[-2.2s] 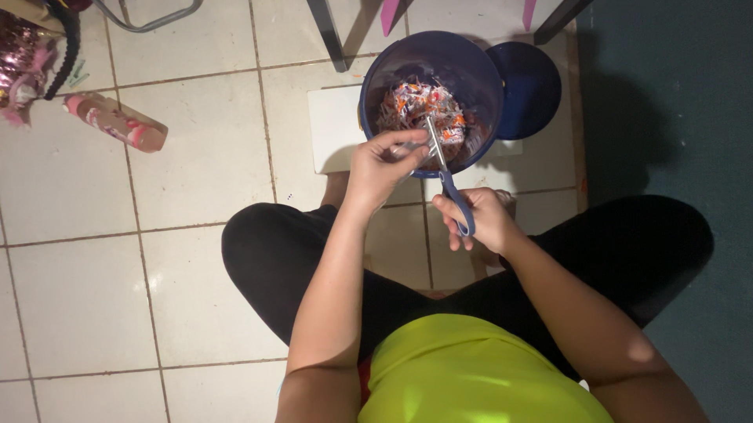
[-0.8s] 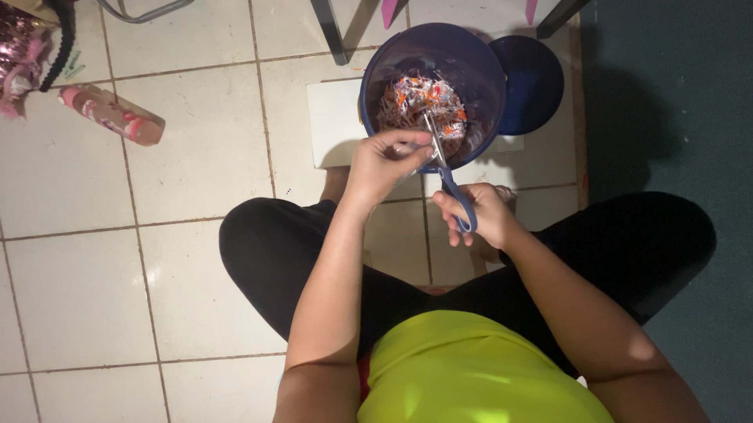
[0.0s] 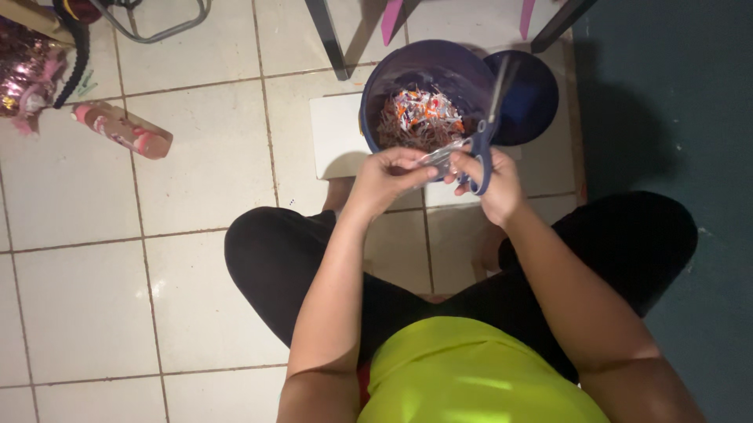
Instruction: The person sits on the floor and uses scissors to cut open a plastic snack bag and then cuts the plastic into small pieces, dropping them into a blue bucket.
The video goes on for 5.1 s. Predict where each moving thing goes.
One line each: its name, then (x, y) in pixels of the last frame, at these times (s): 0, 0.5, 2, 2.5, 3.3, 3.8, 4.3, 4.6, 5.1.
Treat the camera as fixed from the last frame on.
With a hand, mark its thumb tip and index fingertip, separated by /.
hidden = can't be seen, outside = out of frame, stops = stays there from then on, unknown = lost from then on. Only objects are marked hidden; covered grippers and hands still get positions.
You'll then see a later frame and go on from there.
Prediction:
blue-handled scissors: (486, 132) (459, 183) (449, 177) (451, 173) (449, 176) (447, 173) (450, 174) (450, 171) (444, 179)
clear plastic strip: (435, 157) (419, 143) (416, 146) (419, 147) (415, 145) (415, 148) (416, 154) (420, 151) (414, 145)
left hand: (431, 174)/(426, 160) (410, 148)/(409, 144) (417, 152)/(414, 143) (418, 152)/(416, 142) (412, 150)/(410, 140) (415, 152)/(413, 142) (417, 155)/(417, 146) (418, 155)/(416, 145) (414, 149)/(411, 139)
right hand: (458, 157)/(452, 156) (452, 205)/(451, 218) (443, 199)/(445, 221) (442, 196)/(450, 219) (444, 193)/(444, 217) (440, 197)/(446, 218) (443, 197)/(451, 218) (442, 195)/(449, 216) (439, 201)/(440, 220)

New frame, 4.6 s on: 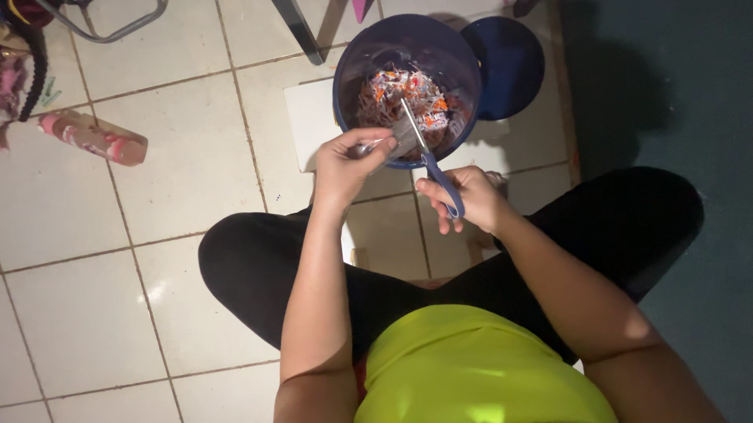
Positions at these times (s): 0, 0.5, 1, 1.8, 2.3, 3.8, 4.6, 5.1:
blue-handled scissors: (427, 157) (423, 167) (422, 163) (419, 167) (419, 163) (473, 95) (436, 160) (433, 155)
clear plastic strip: (393, 140) (388, 134) (387, 136) (382, 135) (385, 137) (398, 137) (350, 150) (352, 155)
left hand: (392, 145)/(389, 134) (388, 138)/(384, 128) (387, 141)/(384, 129) (383, 138)/(379, 127) (387, 139)/(383, 126) (407, 160)/(403, 125) (376, 136)/(374, 131) (383, 140)/(381, 134)
right hand: (420, 184)/(431, 204) (418, 190)/(422, 209) (416, 188)/(424, 207) (415, 190)/(419, 208) (413, 187)/(422, 207) (442, 140)/(440, 138) (441, 181)/(425, 199) (434, 180)/(427, 200)

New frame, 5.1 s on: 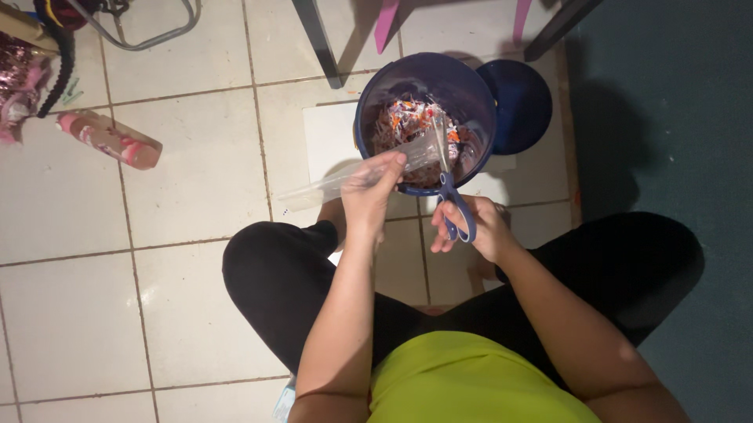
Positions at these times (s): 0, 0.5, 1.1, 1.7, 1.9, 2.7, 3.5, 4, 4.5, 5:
blue-handled scissors: (447, 180) (447, 178) (444, 184) (446, 184) (440, 188) stops
right hand: (447, 203)/(438, 222) (444, 207)/(442, 224) (443, 206)/(437, 227) (444, 204)/(438, 228) (440, 211)/(434, 231) (435, 213)/(431, 235) stops

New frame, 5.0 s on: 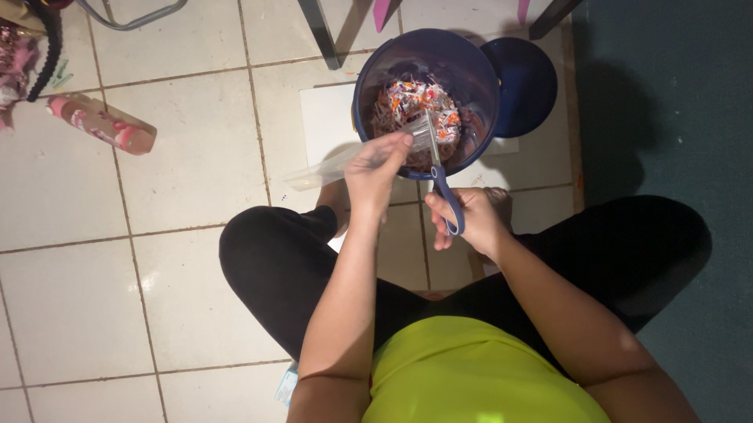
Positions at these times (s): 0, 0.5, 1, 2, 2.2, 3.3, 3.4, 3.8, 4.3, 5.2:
right hand: (431, 197)/(436, 218) (437, 193)/(434, 217) (432, 196)/(432, 219) (440, 190)/(436, 212) (430, 199)/(427, 220) (431, 199)/(429, 220) (429, 203)/(426, 221) (426, 199)/(431, 222) (430, 198)/(437, 218) (447, 187)/(435, 206)

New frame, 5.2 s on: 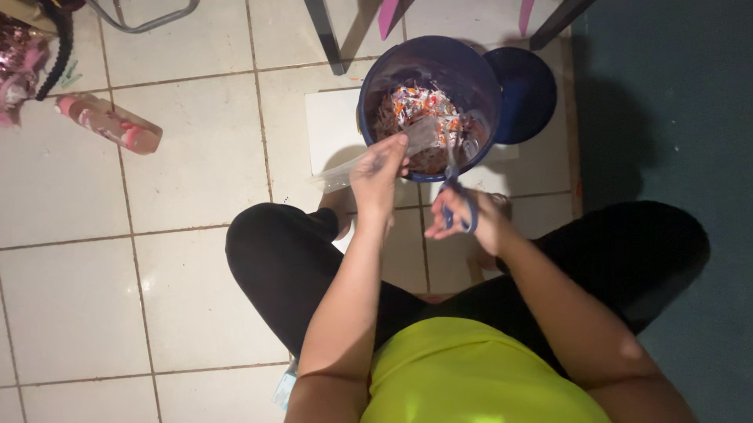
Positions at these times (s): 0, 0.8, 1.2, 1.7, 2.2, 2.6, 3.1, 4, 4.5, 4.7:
blue-handled scissors: (452, 175) (445, 172) (449, 167) (439, 175) (444, 168) (436, 179) (437, 174) (434, 177) (439, 170) (447, 165)
left hand: (403, 143)/(404, 138) (412, 144)/(412, 139) stops
right hand: (450, 190)/(437, 208) (441, 193)/(438, 216) (446, 188)/(442, 212) (435, 195)/(435, 221) (438, 190)/(439, 213) (432, 200)/(429, 222) (430, 195)/(433, 220) (430, 195)/(429, 220) (431, 192)/(433, 214) (439, 185)/(439, 209)

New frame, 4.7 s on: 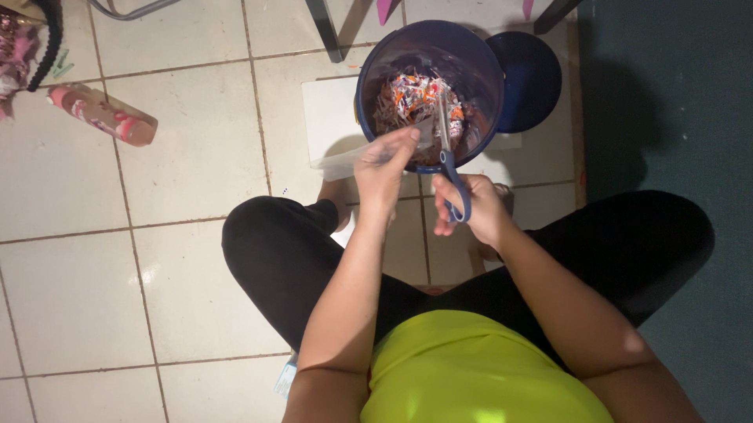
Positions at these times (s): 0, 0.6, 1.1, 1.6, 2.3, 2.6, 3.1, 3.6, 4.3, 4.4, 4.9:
blue-handled scissors: (447, 157) (432, 170) (436, 163) (489, 108) (445, 165) (442, 162) (441, 166) (441, 161) (438, 168) (438, 165) (442, 160)
clear plastic strip: (376, 149) (375, 157) (376, 154) (396, 154) (383, 147) stops
left hand: (414, 138)/(411, 131) (415, 137)/(412, 130) (416, 137)/(414, 131) (436, 152)/(436, 144) (412, 132)/(410, 127) (413, 133)/(411, 126) (412, 132)/(410, 125) (413, 132)/(411, 125) (415, 135)/(412, 127) stops
right hand: (439, 178)/(439, 203) (425, 191)/(427, 215) (429, 187)/(434, 210) (456, 138)/(448, 138) (445, 186)/(432, 204) (440, 185)/(432, 206) (439, 190)/(433, 210) (436, 191)/(432, 208) (433, 189)/(429, 212) (435, 187)/(430, 209) (434, 184)/(432, 204)

